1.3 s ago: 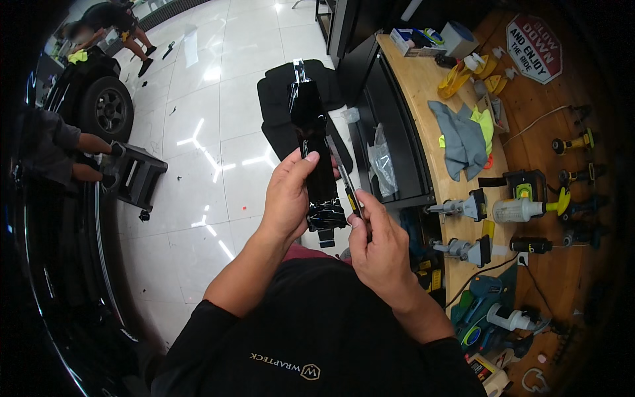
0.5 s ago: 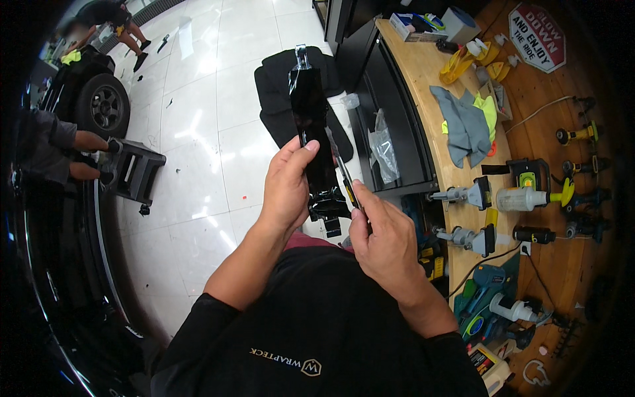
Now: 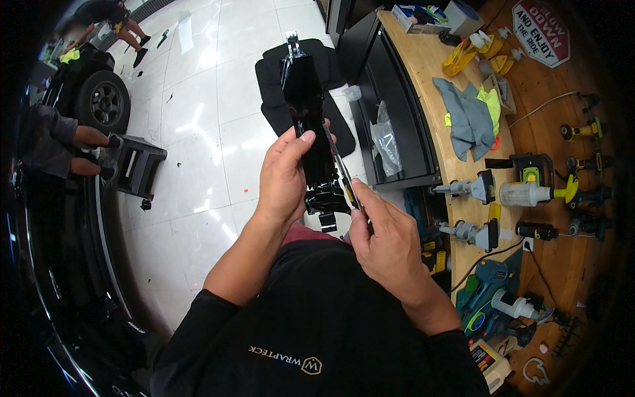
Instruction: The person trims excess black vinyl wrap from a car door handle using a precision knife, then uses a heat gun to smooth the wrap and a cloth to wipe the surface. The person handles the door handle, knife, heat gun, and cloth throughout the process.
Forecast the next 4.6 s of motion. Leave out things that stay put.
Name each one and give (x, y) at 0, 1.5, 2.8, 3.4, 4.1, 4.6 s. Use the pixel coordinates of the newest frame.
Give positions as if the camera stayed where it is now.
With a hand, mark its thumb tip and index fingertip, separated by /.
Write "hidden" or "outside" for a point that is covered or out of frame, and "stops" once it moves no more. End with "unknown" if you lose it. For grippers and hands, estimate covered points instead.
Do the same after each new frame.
black vinyl-wrapped car door handle: (312, 131) (303, 130) (318, 122) (308, 121) (296, 119) (326, 129)
snap-off precision knife: (347, 186) (348, 206) (355, 218) (358, 221) (360, 222) (407, 169)
left hand: (307, 131)/(326, 124) (298, 129)/(316, 116) (315, 137)/(321, 125) (304, 132)/(313, 116) (291, 123)/(304, 106) (321, 133)/(334, 127)
right hand: (357, 213)/(359, 180) (359, 235)/(359, 203) (368, 239)/(362, 210) (375, 242)/(367, 214) (378, 249)/(373, 218) (402, 181)/(391, 179)

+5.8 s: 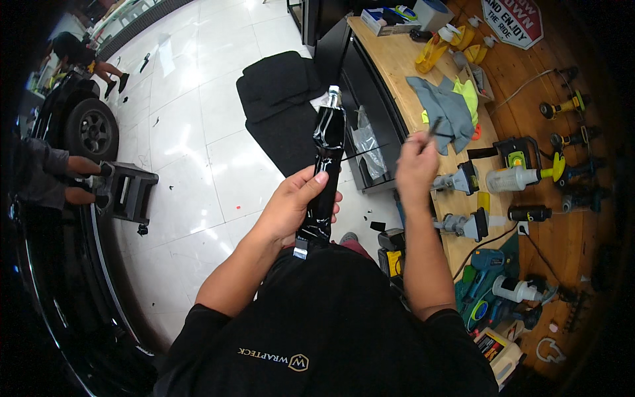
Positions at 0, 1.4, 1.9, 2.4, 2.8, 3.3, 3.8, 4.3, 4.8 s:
black vinyl-wrapped car door handle: (325, 174) (307, 175) (322, 188) (341, 163) (345, 179) (344, 179) (336, 179) (338, 180) (332, 177)
snap-off precision knife: (429, 137) (334, 193) (384, 162) (414, 211) (424, 228) (383, 201) (365, 205) (369, 206) (364, 213)
left hand: (326, 172)/(340, 173) (307, 172)/(321, 173) (314, 194)/(330, 193) (273, 166)/(325, 155) (344, 168)/(345, 155) (345, 173)/(346, 160) (336, 168)/(337, 155) (339, 173)/(340, 157) (330, 172)/(331, 156)
right hand: (409, 141)/(410, 139) (312, 205)/(331, 166) (366, 153)/(385, 134) (415, 193)/(409, 182) (401, 250)/(409, 218) (387, 216)/(384, 197) (372, 223)/(376, 193) (374, 226)/(380, 197) (371, 233)/(373, 204)

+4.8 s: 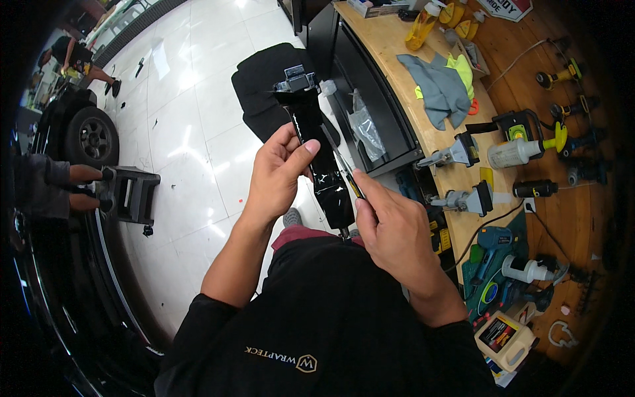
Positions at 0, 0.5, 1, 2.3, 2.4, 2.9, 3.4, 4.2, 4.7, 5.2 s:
black vinyl-wrapped car door handle: (317, 149) (309, 146) (308, 145) (292, 137) (295, 136) (279, 129) (312, 144) (322, 154) (324, 166) (328, 179)
snap-off precision knife: (352, 183) (352, 194) (356, 208) (352, 220) (355, 219) (428, 191) (355, 185) (352, 182) (365, 179) (417, 167)
left hand: (315, 143)/(316, 129) (306, 139)/(308, 124) (306, 139)/(307, 122) (295, 136)/(288, 116) (295, 136)/(289, 116) (277, 125)/(275, 106) (313, 139)/(308, 115) (322, 150)/(314, 125) (324, 155)/(329, 138) (335, 169)/(340, 148)
right hand: (362, 203)/(362, 172) (364, 215)/(361, 185) (366, 227)/(365, 196) (366, 242)/(362, 211) (367, 241)/(363, 210) (419, 216)/(420, 189) (343, 189)/(343, 185) (340, 191)/(344, 192) (349, 195)/(352, 189) (403, 169)/(403, 161)

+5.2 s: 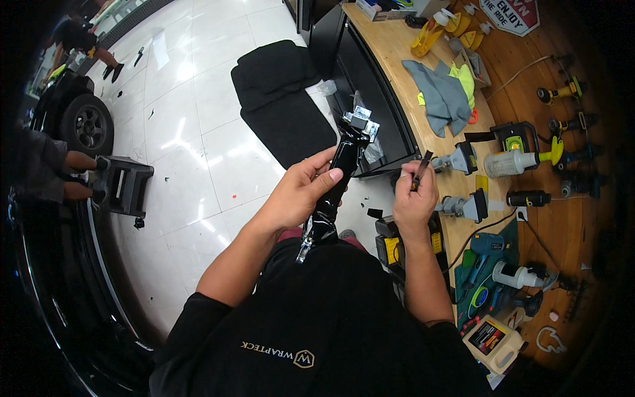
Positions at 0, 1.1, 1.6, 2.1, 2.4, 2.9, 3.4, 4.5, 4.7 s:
black vinyl-wrapped car door handle: (334, 181) (306, 182) (281, 161) (287, 163) (299, 120) (290, 158) (353, 176) (308, 155) (307, 164)
snap-off precision knife: (420, 174) (411, 155) (388, 145) (351, 140) (357, 160) (401, 196) (443, 227) (409, 203) (408, 203)
left hand: (344, 172)/(347, 151) (304, 164)/(308, 150) (279, 168)/(289, 134) (279, 149)/(302, 150) (256, 133)/(287, 118) (351, 169)/(345, 146) (411, 185)/(405, 180) (364, 189)/(376, 160) (358, 198)/(368, 156)
right hand: (406, 175)/(406, 167) (406, 165)/(409, 165) (381, 152)/(382, 146) (340, 143)/(339, 127) (351, 151)/(357, 133) (357, 213)/(385, 160) (409, 240)/(433, 194) (403, 193)/(396, 160) (407, 188)/(393, 160)

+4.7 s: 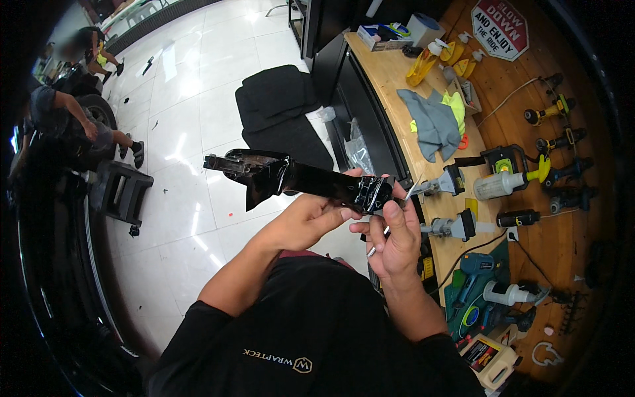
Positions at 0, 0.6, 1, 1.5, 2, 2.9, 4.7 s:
black vinyl-wrapped car door handle: (306, 180) (315, 245) (323, 249) (317, 226) (322, 233) (395, 170) (488, 195)
snap-off precision knife: (395, 216) (376, 199) (386, 190) (348, 202) (339, 217) (435, 274) (427, 340)
left hand: (349, 212)/(360, 175) (333, 214)/(340, 196) (332, 215)/(322, 182) (311, 189)/(313, 180) (311, 194)/(312, 186) (405, 154)/(404, 142) (426, 337)/(426, 338)
right hand: (393, 201)/(382, 179) (373, 188)/(357, 190) (371, 197)/(366, 177) (345, 221)/(344, 202) (337, 229)/(340, 208) (435, 281)/(434, 269) (401, 373)/(408, 371)

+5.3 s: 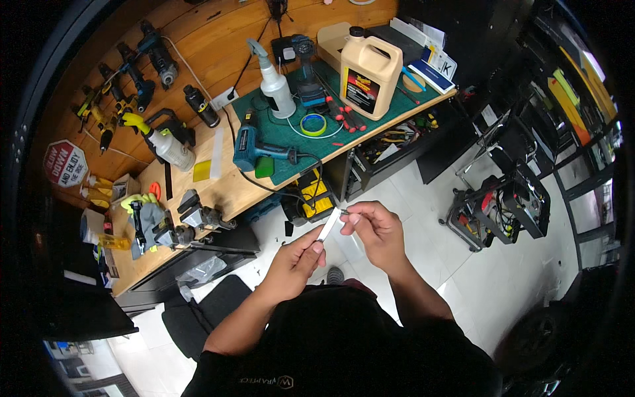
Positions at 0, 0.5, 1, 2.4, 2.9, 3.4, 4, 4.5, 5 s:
snap-off precision knife: (323, 234) (310, 220) (340, 230) (313, 236) (307, 235) (256, 244) (246, 242) (187, 243) (161, 242)
left hand: (320, 246)/(329, 227) (302, 230)/(309, 225) (333, 242)/(342, 239) (311, 240)/(322, 243) (305, 240)/(313, 243) (257, 249)/(258, 247) (238, 237)/(243, 231) (186, 254)/(191, 250) (143, 239)/(144, 231)
right hand: (352, 217)/(347, 210) (334, 209)/(326, 204) (366, 218)/(360, 213) (332, 214)/(327, 211) (323, 218)/(320, 214) (316, 238)/(315, 236) (270, 270)/(263, 249) (198, 257)/(192, 236) (176, 251)/(171, 240)

